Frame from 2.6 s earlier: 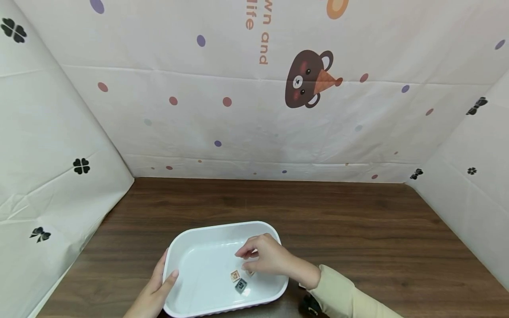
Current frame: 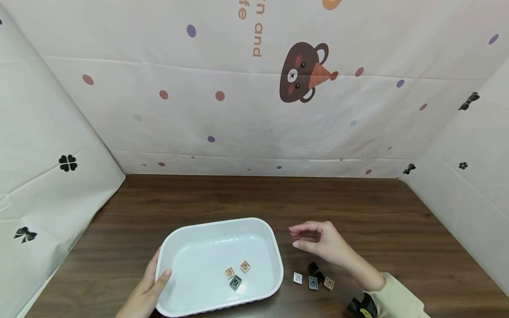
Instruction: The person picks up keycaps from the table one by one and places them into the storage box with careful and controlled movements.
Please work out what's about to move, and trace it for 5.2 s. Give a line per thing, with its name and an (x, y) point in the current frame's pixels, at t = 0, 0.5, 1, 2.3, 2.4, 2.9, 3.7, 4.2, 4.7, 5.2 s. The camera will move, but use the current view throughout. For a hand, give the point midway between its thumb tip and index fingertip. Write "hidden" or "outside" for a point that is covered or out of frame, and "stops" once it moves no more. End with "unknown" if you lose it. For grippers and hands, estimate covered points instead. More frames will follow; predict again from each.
black keycap: (313, 268) (313, 268) (313, 268) (313, 268) (313, 268) (313, 267) (312, 265) (311, 259) (306, 252) (295, 246)
right hand: (293, 239) (303, 244) (308, 247) (313, 263) (313, 264) (312, 269) (312, 268) (311, 261) (307, 252) (296, 247)

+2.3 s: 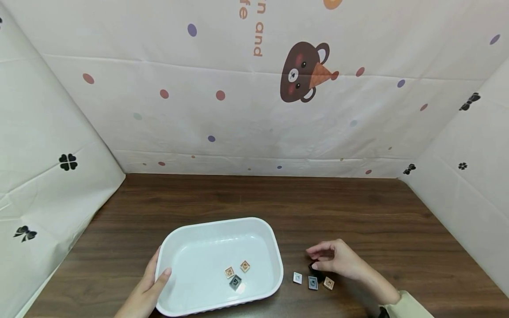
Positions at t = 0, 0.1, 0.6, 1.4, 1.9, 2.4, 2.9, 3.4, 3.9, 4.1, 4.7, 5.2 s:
black keycap: (313, 267) (313, 267) (313, 267) (312, 265) (311, 259) (306, 252) (295, 246) (281, 246) (269, 247) (265, 249) (253, 255) (245, 262)
right hand: (313, 263) (313, 264) (312, 269) (312, 268) (311, 261) (307, 252) (296, 246) (281, 247) (269, 247) (265, 249) (252, 257) (244, 265)

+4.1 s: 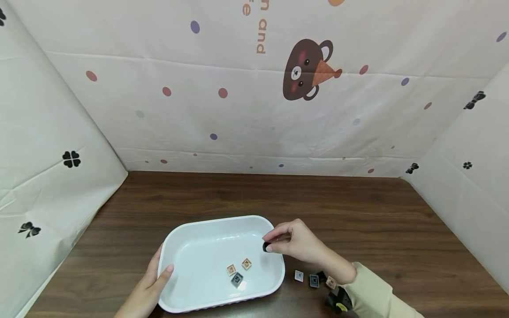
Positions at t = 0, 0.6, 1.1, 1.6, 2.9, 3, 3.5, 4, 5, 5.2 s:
black keycap: (266, 246) (255, 253) (247, 260) (242, 266) (242, 275) (242, 276) (246, 286) stops
right hand: (267, 247) (254, 254) (245, 262) (241, 268) (242, 279) (242, 280) (240, 271) (242, 267) (265, 250) (271, 247)

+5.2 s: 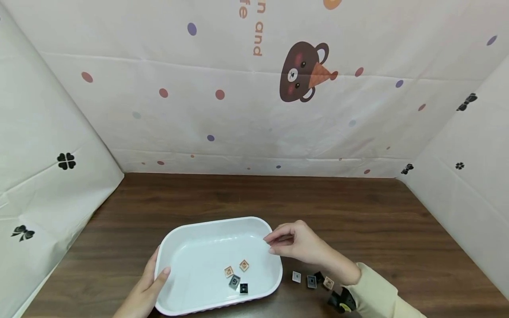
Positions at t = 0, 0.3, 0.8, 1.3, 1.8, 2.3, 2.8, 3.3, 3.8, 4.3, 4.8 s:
orange keycap: (328, 283) (328, 283) (328, 283) (328, 283) (328, 283) (328, 283) (327, 284) (327, 288) (327, 279) (323, 270) (313, 262)
right hand: (268, 248) (279, 246) (295, 247) (309, 253) (320, 261) (327, 273) (329, 284) (328, 292) (330, 284) (325, 275) (314, 265)

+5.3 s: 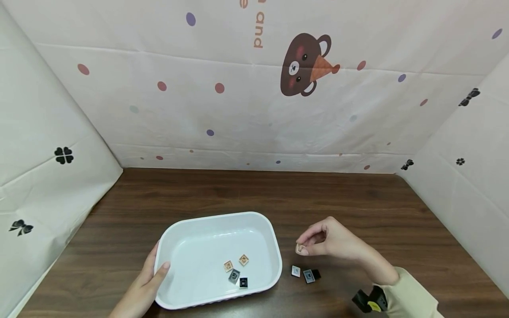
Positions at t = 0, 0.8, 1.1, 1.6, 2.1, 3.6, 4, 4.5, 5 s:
orange keycap: (301, 249) (280, 239) (274, 234) (261, 228) (246, 224) (205, 231) (203, 241) (202, 245) (202, 250)
right hand: (301, 252) (281, 242) (275, 237) (262, 231) (247, 226) (204, 234) (203, 244) (200, 248) (200, 250)

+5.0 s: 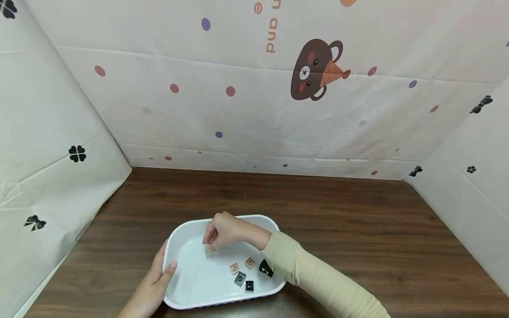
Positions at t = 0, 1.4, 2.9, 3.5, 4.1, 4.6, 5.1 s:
right hand: (207, 250) (222, 220) (283, 228) (306, 242) (320, 259) (324, 273) (323, 280)

